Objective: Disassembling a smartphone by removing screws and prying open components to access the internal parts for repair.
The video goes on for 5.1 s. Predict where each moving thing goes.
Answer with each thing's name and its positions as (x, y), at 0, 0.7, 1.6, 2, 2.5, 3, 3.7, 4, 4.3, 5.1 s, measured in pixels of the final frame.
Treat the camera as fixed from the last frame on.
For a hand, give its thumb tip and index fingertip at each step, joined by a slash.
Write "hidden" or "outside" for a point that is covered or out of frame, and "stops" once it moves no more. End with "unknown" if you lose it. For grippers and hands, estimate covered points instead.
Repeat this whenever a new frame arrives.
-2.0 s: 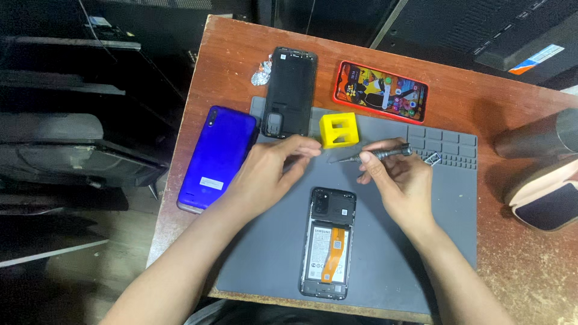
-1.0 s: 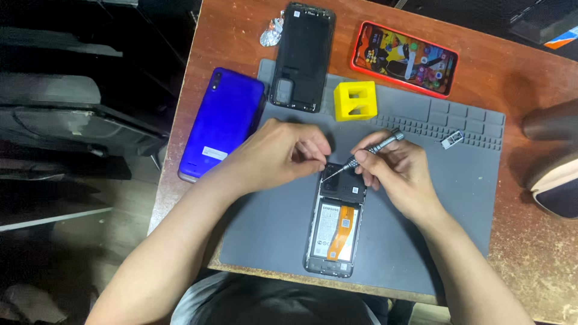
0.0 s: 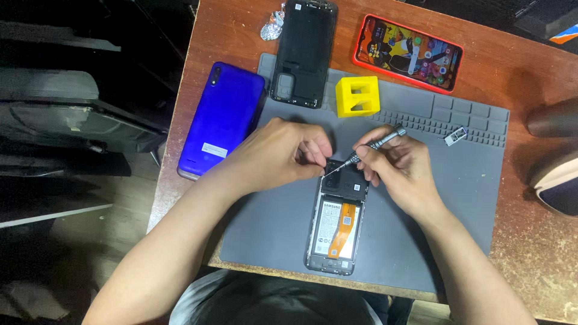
precision screwdriver: (365, 153) (367, 158) (360, 169) (351, 171) (350, 158) (351, 161) (366, 154) (392, 136) (397, 128) (397, 124)
left hand: (321, 173)/(327, 162) (319, 174)/(327, 163) (320, 173)/(328, 162) (334, 184)/(338, 162) (339, 182)/(341, 163) (322, 178)/(324, 166) (322, 177)/(327, 167) (322, 165)/(328, 156) (324, 153)/(325, 145) (323, 151)/(327, 146)
right hand: (359, 149)/(356, 149) (355, 156)/(356, 151) (337, 166)/(349, 165) (324, 170)/(346, 172) (332, 168)/(352, 165) (326, 167)/(348, 169) (347, 149)/(366, 157) (378, 130)/(382, 134) (385, 126)/(386, 127) (387, 122)/(386, 120)

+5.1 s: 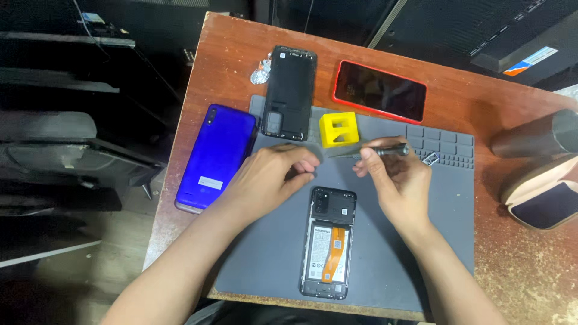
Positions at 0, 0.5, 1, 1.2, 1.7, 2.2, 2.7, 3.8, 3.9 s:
precision screwdriver: (373, 152) (362, 170) (355, 168) stops
left hand: (309, 178)/(313, 173) (310, 187)/(313, 182) (310, 191)/(309, 191) (309, 190)/(309, 192) (308, 191)/(309, 191) (312, 191)/(310, 191) stops
right hand: (364, 150)/(364, 148) (360, 162)/(357, 168) (353, 159)/(353, 168) (351, 159)/(352, 168) (350, 158)/(351, 167) (352, 158)/(352, 167) (353, 158)/(352, 168) (356, 164)/(356, 170) (356, 164)/(356, 169)

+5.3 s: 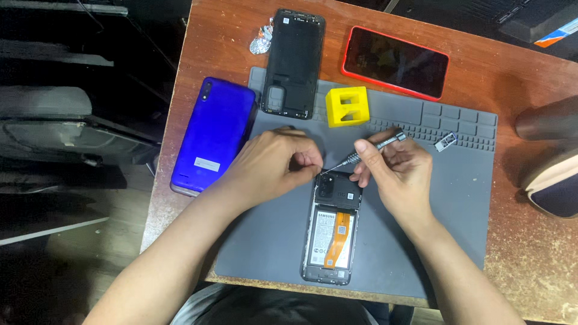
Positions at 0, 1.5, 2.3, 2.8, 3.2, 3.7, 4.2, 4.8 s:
precision screwdriver: (363, 153) (362, 163) (358, 162) (350, 167) (358, 165) (358, 167) (358, 172) (429, 151)
left hand: (314, 170)/(311, 172) (342, 176)/(347, 156) (350, 192)/(354, 149) (344, 182)/(346, 152) (343, 183)/(351, 146) (347, 182)/(355, 141) (342, 186)/(354, 150) (339, 168)/(349, 135)
right hand: (362, 147)/(362, 153) (339, 159)/(353, 156) (334, 161)/(341, 152) (336, 169)/(343, 158) (338, 164)/(348, 150) (336, 172)/(336, 162) (335, 185)/(345, 166) (416, 147)/(423, 142)

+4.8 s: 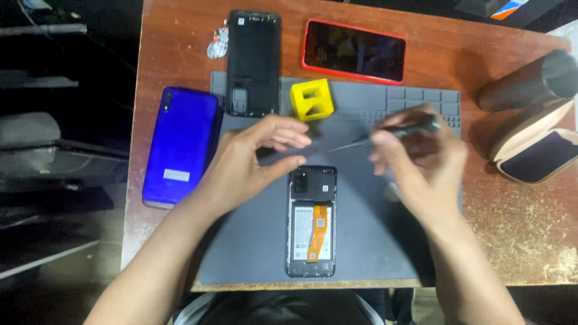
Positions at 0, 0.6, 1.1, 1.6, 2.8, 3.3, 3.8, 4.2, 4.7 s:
precision screwdriver: (387, 135) (391, 204) (363, 226) (362, 225) (364, 229) (377, 224) (379, 226) (381, 228) (380, 231)
opened Samsung phone with exposed battery: (312, 221) (312, 221) (312, 221) (312, 221) (317, 224) (309, 197) (307, 191) (308, 201) (306, 206)
left hand: (304, 163)/(309, 129) (303, 175)/(308, 161) (301, 176)/(304, 162) (292, 264)/(283, 218) (312, 246)/(295, 197) (296, 226)/(293, 180) (286, 217)/(308, 175) (294, 217)/(297, 175) (299, 227)/(285, 183)
right hand: (374, 133)/(381, 127) (379, 210)/(379, 190) (357, 235)/(353, 212) (354, 235)/(353, 212) (358, 238)/(356, 215) (376, 236)/(371, 212) (376, 238)/(373, 215) (378, 238)/(375, 217) (379, 240)/(375, 220)

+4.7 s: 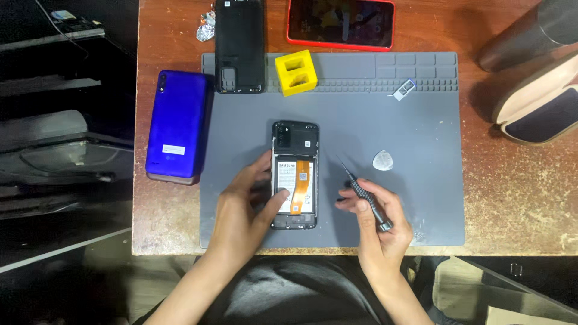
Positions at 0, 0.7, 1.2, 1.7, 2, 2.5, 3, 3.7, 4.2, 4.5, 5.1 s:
precision screwdriver: (365, 194) (450, 115) (421, 71) (420, 75) (422, 75) (402, 89) (372, 115) (366, 140) (364, 145) stops
left hand: (285, 192)/(271, 152) (276, 186)/(272, 157) (302, 125)/(302, 114) (291, 121)/(293, 112) (292, 118)/(292, 112) (290, 119)/(292, 111) (291, 126)/(290, 120) (285, 126)/(282, 125) (296, 134)/(295, 130) (304, 141)/(306, 141) (309, 151)/(308, 157)
right hand: (363, 202)/(361, 185) (437, 107)/(439, 102) (402, 67)/(399, 67) (403, 76)/(401, 72) (408, 75)/(404, 71) (389, 87)/(384, 86) (362, 118)/(357, 116) (352, 148)/(349, 143) (351, 150)/(346, 147) stops

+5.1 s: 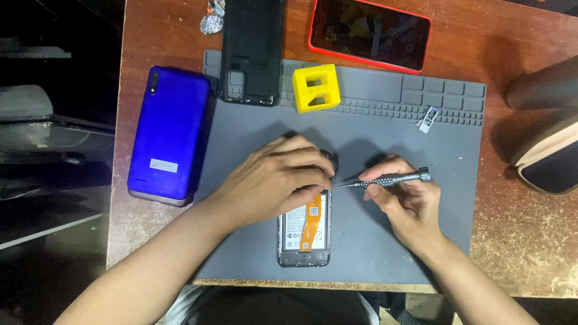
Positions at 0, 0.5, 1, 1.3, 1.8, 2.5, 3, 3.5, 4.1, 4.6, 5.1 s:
precision screwdriver: (383, 181) (384, 185) (383, 187) (386, 190) (384, 191) (379, 196) (369, 189) (367, 181) (371, 172) (369, 187) (367, 186)
left hand: (324, 184)/(323, 190) (324, 185)/(321, 193) (323, 185)/(323, 192) (322, 186)/(321, 192) (322, 184)/(322, 189) (323, 184)/(325, 186) (323, 185)/(325, 187) (338, 191)/(340, 177) (340, 187)/(335, 183) (345, 195)/(341, 184) (342, 195)/(344, 180)
right hand: (369, 184)/(364, 180) (368, 187)/(364, 180) (364, 186)/(363, 181) (367, 187)/(365, 183) (364, 187)/(362, 185) (358, 190)/(355, 190) (343, 186)/(347, 183) (339, 183)/(348, 174) (349, 178)/(350, 163) (338, 186)/(351, 175) (337, 191)/(348, 169)

